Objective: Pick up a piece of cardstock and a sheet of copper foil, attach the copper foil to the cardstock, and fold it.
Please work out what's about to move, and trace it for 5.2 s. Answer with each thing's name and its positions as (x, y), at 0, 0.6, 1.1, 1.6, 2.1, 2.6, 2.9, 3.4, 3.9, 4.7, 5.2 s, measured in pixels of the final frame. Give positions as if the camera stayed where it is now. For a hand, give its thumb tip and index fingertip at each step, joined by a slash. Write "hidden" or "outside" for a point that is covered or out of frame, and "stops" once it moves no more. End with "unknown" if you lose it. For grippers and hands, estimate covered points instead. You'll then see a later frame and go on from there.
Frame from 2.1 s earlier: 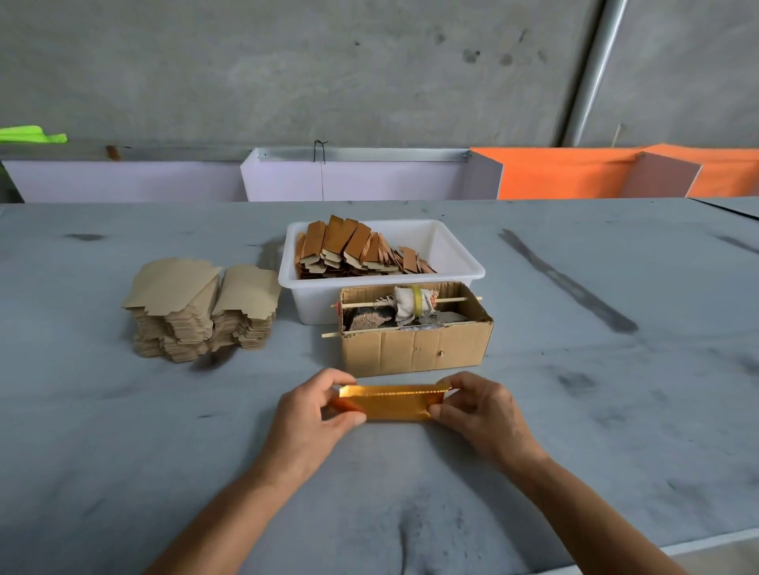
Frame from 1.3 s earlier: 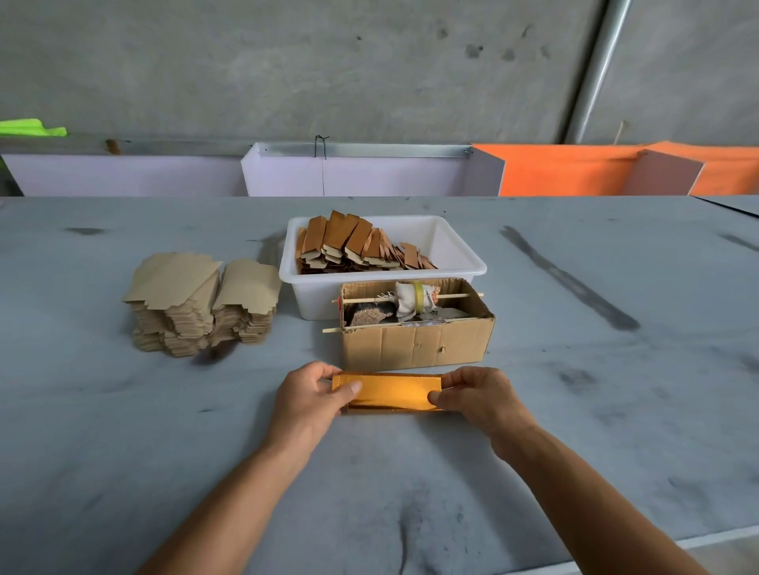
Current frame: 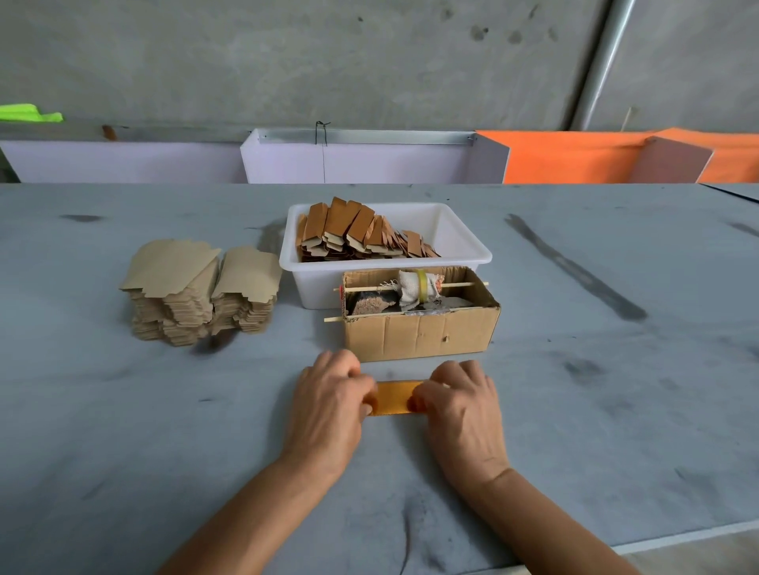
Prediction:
copper foil cardstock: (393, 397) (391, 398) (388, 397) (389, 398) (397, 389) (402, 407) (402, 400) (395, 378) (412, 377) (407, 358) (401, 339)
left hand: (369, 407)/(374, 393) (366, 400)/(358, 402) (373, 394)/(363, 381) (373, 391)/(375, 383) (394, 420)/(390, 384) (398, 388)/(392, 385) (411, 392)/(405, 381) (399, 383)/(398, 370) (415, 413)/(410, 379) (409, 372)/(403, 368) (400, 349)/(397, 351)
right hand: (431, 403)/(423, 409) (419, 411)/(404, 410) (404, 390)/(397, 365) (413, 388)/(404, 379) (421, 390)/(422, 389) (425, 394)/(425, 387) (420, 389)/(419, 386) (412, 389)/(405, 370) (412, 385)/(423, 393) (420, 368)/(419, 374) (429, 344)/(430, 359)

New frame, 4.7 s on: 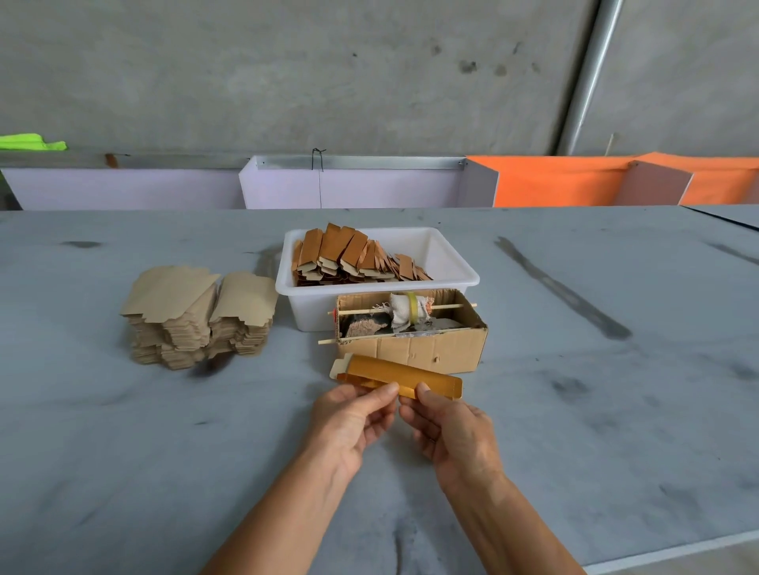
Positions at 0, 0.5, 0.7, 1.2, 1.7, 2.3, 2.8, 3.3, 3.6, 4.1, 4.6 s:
copper foil cardstock: (397, 378) (392, 361) (390, 356) (387, 364) (388, 365) (390, 365) (390, 366) (398, 358) stops
left hand: (400, 392)/(393, 389) (391, 370)/(388, 372) (388, 364)/(383, 366) (386, 372)/(384, 371) (386, 372)/(381, 370) (388, 371)/(385, 370) (390, 372)/(387, 371) (397, 367)/(391, 362) stops
right hand: (411, 388)/(409, 394) (419, 365)/(420, 380) (461, 329)/(453, 330) (421, 318)/(433, 316) (418, 324)/(432, 311) (412, 323)/(429, 306) (417, 327)/(423, 314) (418, 325)/(427, 308) (423, 323)/(426, 310) (418, 336)/(436, 327) (416, 342)/(440, 334)

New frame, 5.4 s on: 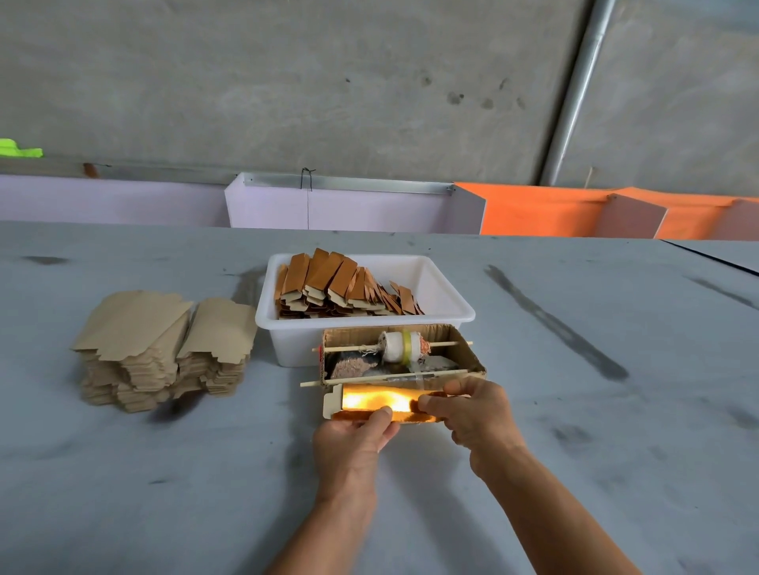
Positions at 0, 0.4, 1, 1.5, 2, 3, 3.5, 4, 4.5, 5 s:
copper foil cardstock: (387, 402) (384, 403) (390, 408) (391, 414) (391, 417) (385, 432) (389, 410) (401, 408) (403, 417) (404, 431)
left hand: (391, 409)/(384, 409) (391, 410)/(382, 412) (396, 417)/(391, 417) (398, 422)/(394, 423) (399, 425)/(395, 426) (403, 424)/(392, 427) (396, 402)/(376, 403) (403, 397)/(377, 397) (402, 405)/(376, 413) (411, 426)/(392, 418)
right hand: (414, 401)/(431, 395) (416, 400)/(437, 395) (408, 430)/(432, 421) (402, 437)/(418, 429) (399, 439)/(404, 429) (393, 455)/(402, 434) (394, 429)/(437, 417) (402, 426)/(434, 405) (407, 433)/(436, 417) (406, 437)/(415, 440)

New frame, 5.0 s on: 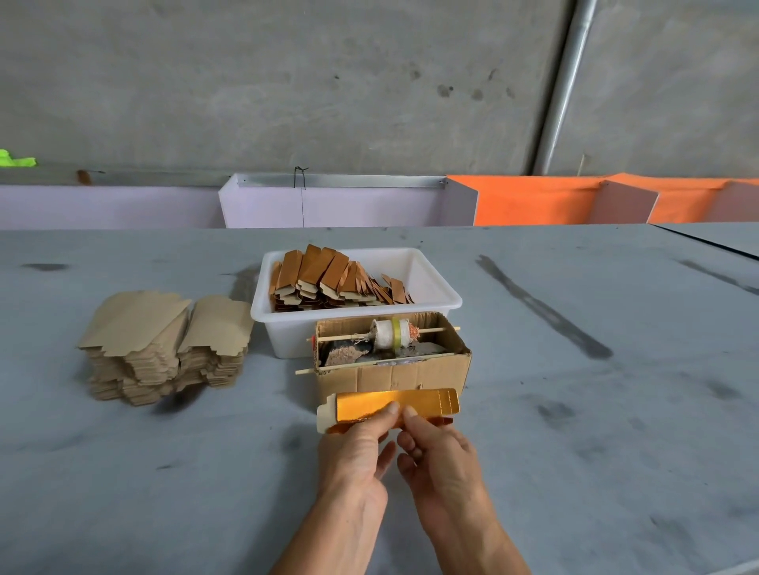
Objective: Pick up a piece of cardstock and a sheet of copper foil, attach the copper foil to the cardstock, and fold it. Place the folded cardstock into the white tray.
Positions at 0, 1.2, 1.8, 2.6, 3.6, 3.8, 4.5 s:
copper foil cardstock: (390, 408) (397, 378) (372, 300) (370, 280) (395, 291) stops
copper foil cardstock: hidden hidden hidden hidden (205, 315) (206, 317) (258, 342)
left hand: (400, 405)/(382, 399) (380, 397)/(373, 390) (357, 331)/(357, 323) (312, 290)/(310, 266) (195, 386)/(185, 353) (195, 385)/(186, 359) (236, 340)/(177, 322)
right hand: (395, 415)/(402, 417) (392, 384)/(406, 383) (375, 329)/(375, 330) (384, 274)/(385, 277) (202, 349)/(209, 345) (204, 347)/(205, 342) (289, 314)/(282, 318)

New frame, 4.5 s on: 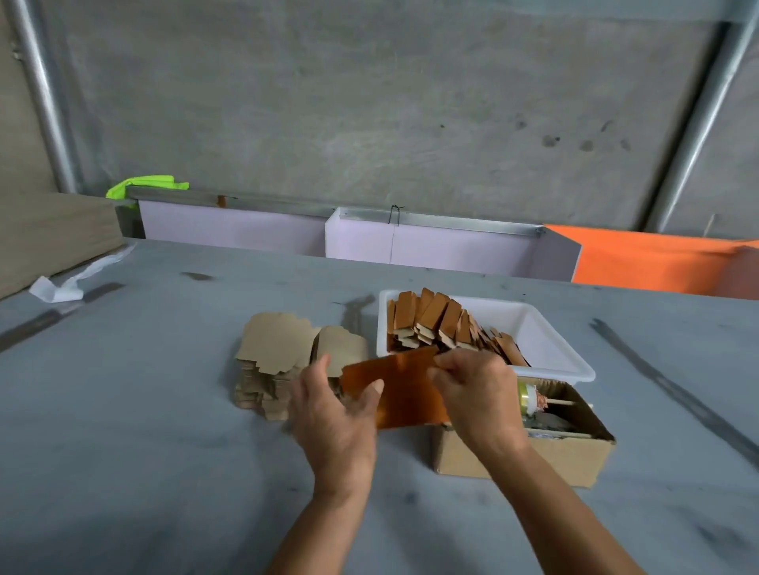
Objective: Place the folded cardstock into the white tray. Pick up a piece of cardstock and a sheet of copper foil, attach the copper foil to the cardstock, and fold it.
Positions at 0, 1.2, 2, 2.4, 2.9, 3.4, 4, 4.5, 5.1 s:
copper foil cardstock: (397, 388) (517, 571) (511, 568) (521, 572) (521, 569) (518, 566) (497, 565) (494, 558) (503, 563)
left hand: (377, 381)/(327, 353) outside (470, 558)/outside outside outside (491, 522)/(478, 495) (477, 528)/(483, 506) (464, 500)/(476, 500) (475, 530)/(473, 528)
right hand: (431, 365)/(424, 368) outside outside outside outside outside/(562, 565) (513, 518)/(498, 500) (515, 508)/(502, 510) (532, 530)/(504, 523)

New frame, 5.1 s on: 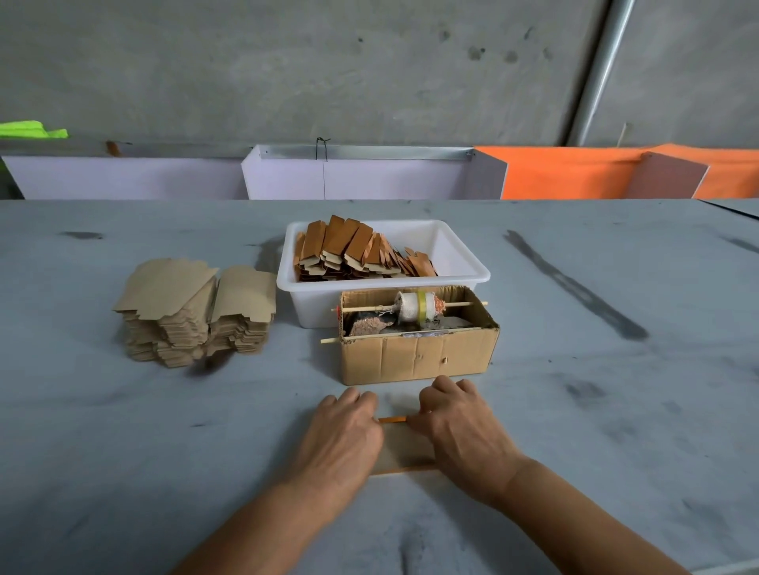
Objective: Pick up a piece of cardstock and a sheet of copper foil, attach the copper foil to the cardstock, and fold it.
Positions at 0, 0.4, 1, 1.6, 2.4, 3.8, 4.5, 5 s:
copper foil cardstock: (398, 445) (398, 446) (399, 447) (392, 409) (398, 384) (403, 383) (403, 379) (404, 377)
left hand: (373, 424)/(374, 423) (372, 463)/(371, 440) (340, 440)/(372, 407) (322, 430)/(354, 388) (361, 386)/(361, 394) (375, 384)/(372, 390) (375, 392)/(371, 397) (382, 392)/(380, 392)
right hand: (421, 413)/(403, 414) (434, 465)/(421, 451) (434, 427)/(408, 411) (452, 419)/(445, 423) (460, 382)/(450, 377) (451, 388)/(441, 397) (442, 396)/(438, 400) (439, 399)/(443, 404)

